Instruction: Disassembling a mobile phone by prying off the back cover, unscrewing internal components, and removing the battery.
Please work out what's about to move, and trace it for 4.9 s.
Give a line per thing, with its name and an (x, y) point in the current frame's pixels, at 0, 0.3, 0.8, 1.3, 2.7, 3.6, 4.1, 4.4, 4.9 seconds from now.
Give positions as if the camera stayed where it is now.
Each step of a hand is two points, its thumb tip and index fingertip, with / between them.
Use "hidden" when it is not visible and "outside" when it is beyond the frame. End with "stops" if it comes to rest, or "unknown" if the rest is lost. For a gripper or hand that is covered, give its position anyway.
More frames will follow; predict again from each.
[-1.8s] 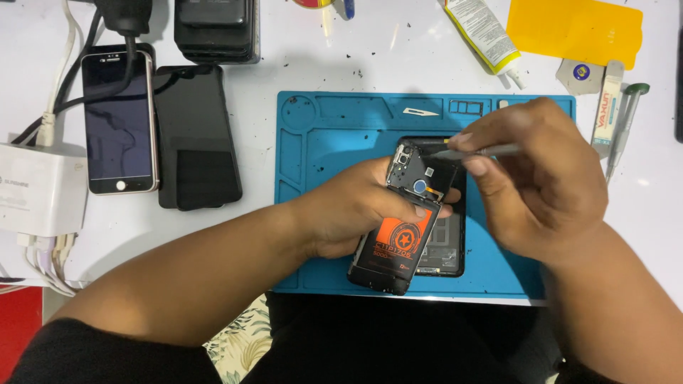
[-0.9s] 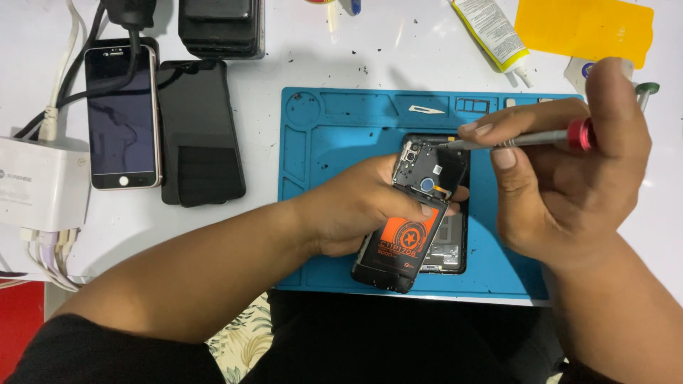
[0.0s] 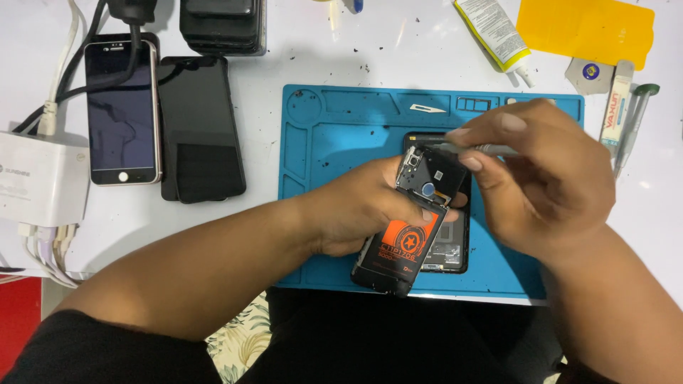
red-capped precision screwdriver: (496, 149) (500, 152) (511, 153) (507, 154) (535, 135) (514, 103) (501, 166) (477, 177) (459, 196)
right hand: (472, 153)/(503, 123) (469, 153)/(512, 129) (493, 164)/(575, 105) (487, 160)/(556, 116) (516, 133)/(633, 61) (489, 109)/(558, 37) (482, 168)/(583, 120) (463, 190)/(546, 144) (424, 207)/(478, 202)

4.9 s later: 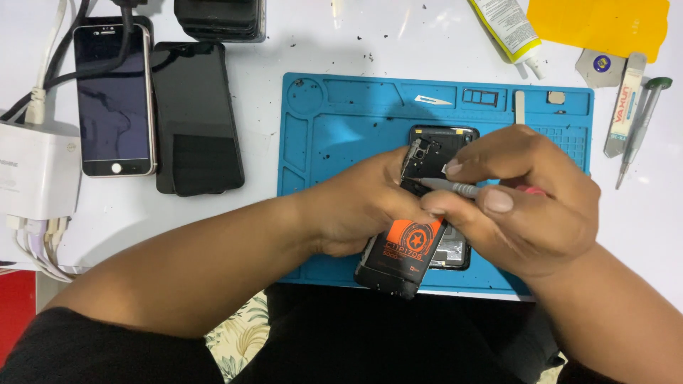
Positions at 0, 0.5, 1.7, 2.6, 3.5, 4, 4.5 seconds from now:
red-capped precision screwdriver: (470, 191) (472, 188) (473, 191) (522, 155) (488, 159) (492, 158) (487, 169)
left hand: (434, 227)/(467, 192) (435, 221)/(460, 183) (437, 218)/(455, 177) (437, 210)/(472, 155) (439, 215)/(466, 163) (438, 210)/(463, 169) (440, 210)/(466, 172)
right hand: (431, 202)/(491, 197) (446, 200)/(495, 197) (474, 195)/(523, 171) (509, 158)/(630, 99) (480, 163)/(531, 129) (487, 176)/(550, 132) (464, 168)/(517, 165)

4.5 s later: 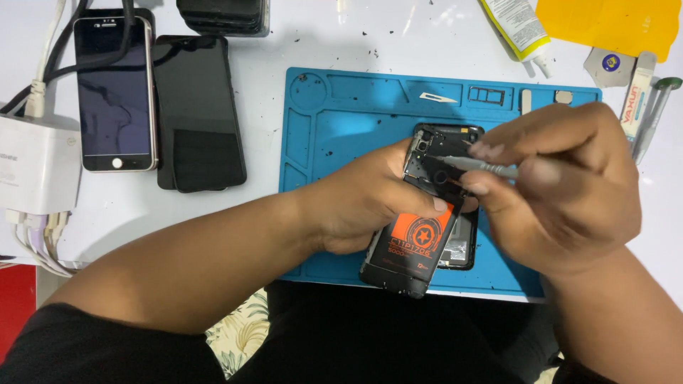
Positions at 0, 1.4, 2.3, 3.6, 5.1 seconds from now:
opened phone with orange battery: (420, 212) (424, 210) (432, 200) (425, 199) (424, 194)
red-capped precision screwdriver: (499, 170) (596, 118) (514, 176) stops
small square metal piece: (562, 96) (562, 96) (562, 96) (504, 115) (500, 145)
black plastic motherboard cover: (440, 160) (443, 157) (449, 146) (443, 144) (438, 135)
left hand: (446, 210)/(473, 172) (448, 205)/(472, 166) (461, 197)/(484, 156) (455, 192)/(475, 149) (453, 184)/(477, 138)
right hand: (473, 168)/(530, 166) (586, 114)/(605, 97) (634, 91)/(640, 64) (507, 112)/(503, 99) (494, 155)/(507, 149)

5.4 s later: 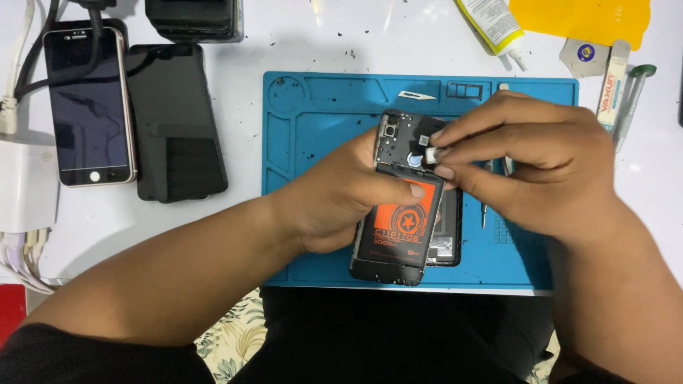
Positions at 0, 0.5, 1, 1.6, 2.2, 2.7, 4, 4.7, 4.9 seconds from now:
small square metal piece: (432, 156) (390, 168) (415, 137) (448, 107) (420, 126) (503, 73) hidden hidden hidden
black plastic motherboard cover: (410, 142) (406, 137) (411, 153) (423, 149) (415, 150) (424, 147) (419, 145) (421, 150) (424, 153)
left hand: (421, 199)/(445, 152) (412, 218)/(444, 159) (410, 215)/(439, 159) (409, 212)/(447, 152) (408, 214)/(438, 155) (413, 212)/(457, 153) (409, 205)/(450, 147) stops
right hand: (439, 164)/(443, 158) (403, 168)/(397, 169) (424, 140)/(427, 136) (456, 109)/(460, 107) (431, 136)/(442, 114) (506, 75)/(512, 66) (491, 104)/(506, 85) (429, 186)/(460, 135) (432, 190)/(465, 145)

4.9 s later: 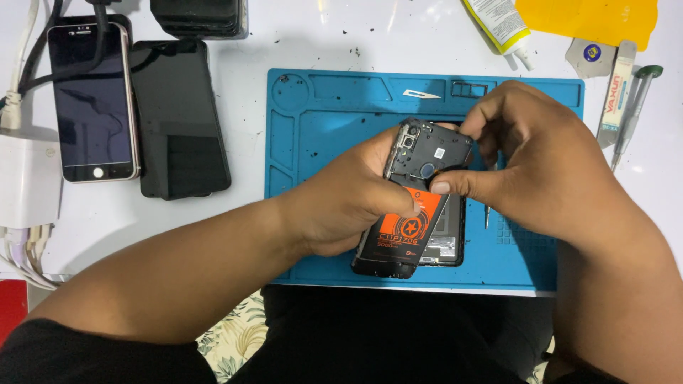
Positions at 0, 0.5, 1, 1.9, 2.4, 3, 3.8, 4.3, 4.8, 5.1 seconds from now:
opened phone with orange battery: (412, 199) (411, 198) (409, 198) (407, 213) (409, 216) (408, 196) stops
black plastic motherboard cover: (431, 151) (428, 148) (426, 147) (421, 165) (414, 167) (421, 137) (424, 133) stops
left hand: (415, 208)/(456, 147) (415, 207)/(452, 142) (413, 206)/(442, 156) (412, 223)/(458, 161) (411, 228)/(437, 176) (412, 188)/(441, 147) (422, 148)/(434, 134) (423, 174)/(433, 133) stops
right hand: (438, 188)/(472, 144) (436, 187)/(464, 135) (437, 185)/(446, 121) (415, 181)/(424, 138) (421, 180)/(420, 149) (497, 123)/(487, 105) (453, 171)/(450, 111) (455, 173)/(454, 114) (456, 172)/(458, 131) (461, 168)/(458, 131)

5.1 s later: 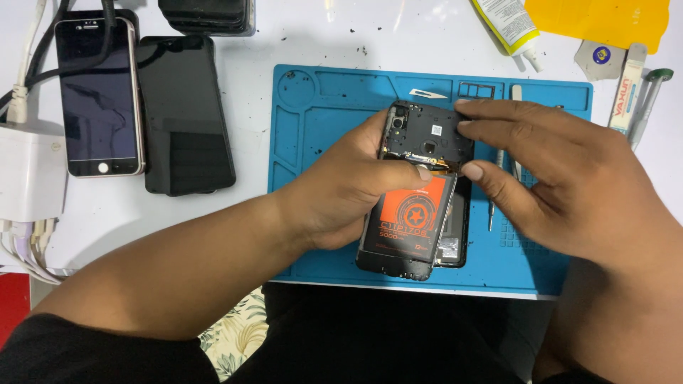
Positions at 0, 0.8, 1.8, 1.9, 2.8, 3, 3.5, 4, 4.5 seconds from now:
opened phone with orange battery: (412, 193) (411, 194) (376, 130) (380, 135) (402, 163) (402, 164) (402, 164) (398, 160) (393, 154)
small square metal piece: (544, 116) (544, 116) (544, 116) (544, 116) (544, 116) (544, 116) (549, 112) (538, 123) (525, 137)
black plastic motherboard cover: (430, 131) (434, 128) (451, 157) (451, 162) stops
left hand: (431, 177)/(438, 134) (431, 178)/(439, 135) (357, 75)/(395, 62) (357, 74)/(399, 66) (414, 149)/(429, 108) (415, 150)/(430, 111) (416, 150)/(431, 111) (414, 143)/(427, 107) (404, 137)/(416, 101)
right hand: (469, 170)/(467, 132) (484, 157)/(469, 125) (488, 142)/(479, 154) (483, 144)/(475, 153) (567, 92)/(579, 85) (531, 123)/(555, 124) (542, 125)/(550, 98) (540, 121)/(545, 108) (532, 129)/(552, 103)

